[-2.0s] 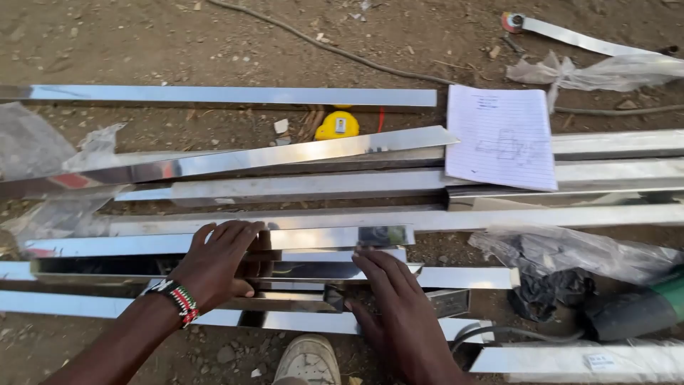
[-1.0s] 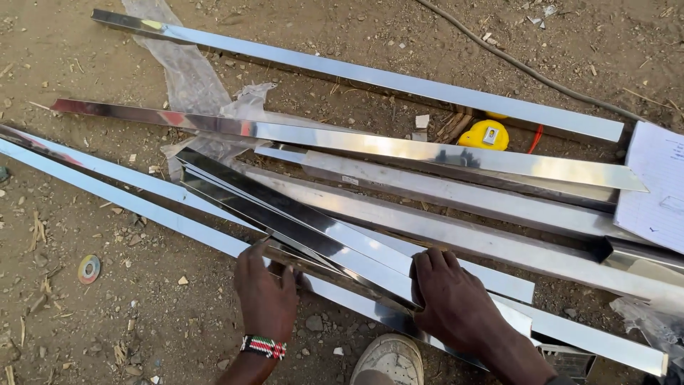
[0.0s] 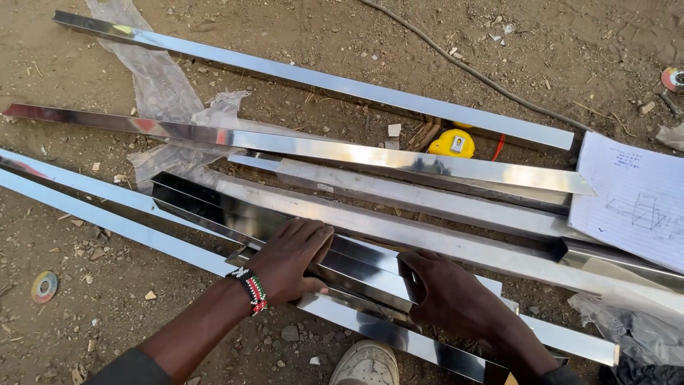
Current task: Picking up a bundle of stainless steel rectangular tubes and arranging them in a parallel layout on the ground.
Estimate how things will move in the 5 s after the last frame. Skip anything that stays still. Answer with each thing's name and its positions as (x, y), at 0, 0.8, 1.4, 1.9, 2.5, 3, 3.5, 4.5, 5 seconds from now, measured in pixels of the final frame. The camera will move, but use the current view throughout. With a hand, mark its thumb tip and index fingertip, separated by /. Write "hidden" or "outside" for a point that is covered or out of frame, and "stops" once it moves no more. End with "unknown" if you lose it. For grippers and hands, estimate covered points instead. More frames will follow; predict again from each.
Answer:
bundle of stainless steel tubes: (331, 260) (351, 226) (367, 222) (346, 262) (321, 256) (291, 263) (239, 288) (258, 284) (277, 255)
left hand: (327, 293)/(331, 231) (311, 290)/(299, 261) (329, 313)/(341, 300) (371, 328)/(357, 321) (318, 292)/(312, 271) (316, 290)/(324, 259) (279, 300)/(295, 271) (268, 320)/(279, 291) (297, 291)/(313, 266)
right hand: (418, 318)/(416, 295) (428, 320)/(420, 277) (443, 343)/(441, 282) outside/(391, 294) (364, 380)/(363, 301) (408, 350)/(394, 280) (381, 328)/(382, 287) (403, 284)/(412, 272) (345, 327)/(354, 293)

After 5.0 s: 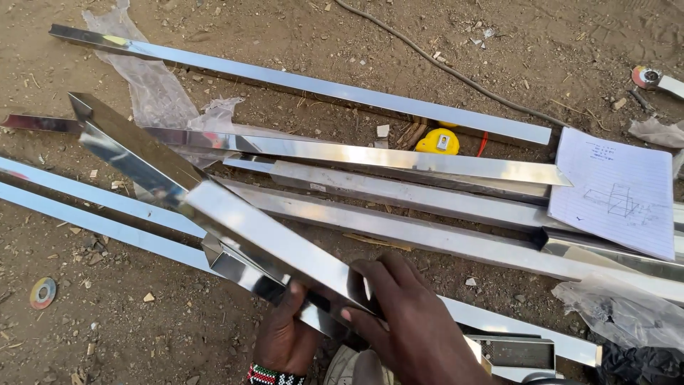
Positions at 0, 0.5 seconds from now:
bundle of stainless steel tubes: (278, 251) (281, 234)
left hand: (298, 284)/(312, 261) (270, 251)/(332, 223)

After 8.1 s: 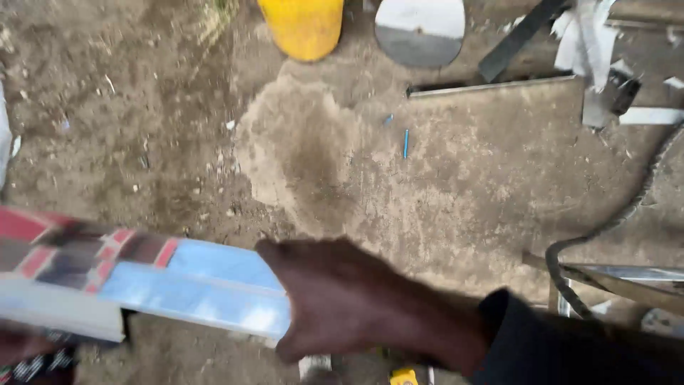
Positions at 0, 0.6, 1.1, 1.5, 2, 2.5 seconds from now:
bundle of stainless steel tubes: (182, 280) (397, 115) (487, 105) (474, 119) (459, 137) (454, 143)
right hand: (288, 370)/(265, 278) (541, 132)/(542, 115) (634, 113)/(613, 101) (589, 126)/(573, 114) (564, 128)/(545, 116) (561, 146)/(550, 145)

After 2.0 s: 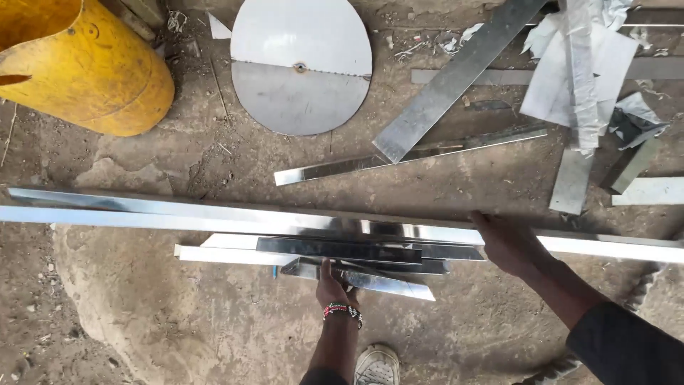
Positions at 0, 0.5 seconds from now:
right hand: (496, 240)/(473, 210) (458, 313)/(446, 300)

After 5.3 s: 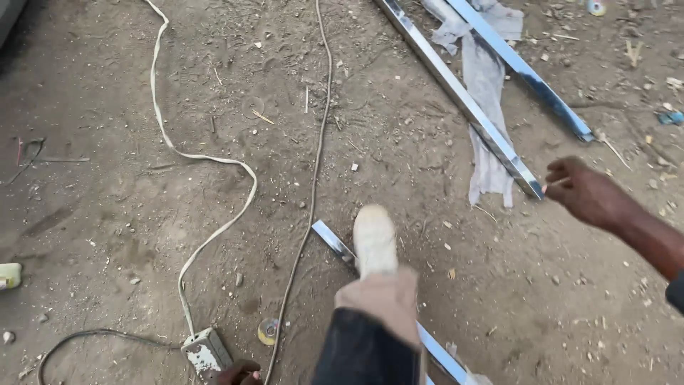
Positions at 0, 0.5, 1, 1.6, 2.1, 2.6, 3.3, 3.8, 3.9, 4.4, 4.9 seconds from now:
long steel tube with mitred end: (497, 43) (497, 43) (497, 43) (497, 43) (497, 43) (497, 43) outside outside outside (422, 10) outside
long square-ended steel tube: (422, 48) (422, 48) (422, 48) (422, 48) (422, 48) (422, 48) (422, 48) (422, 48) (422, 48) (406, 36) outside
right hand: (545, 184)/(550, 171) (470, 9)/(464, 7) outside outside outside outside outside outside outside outside outside

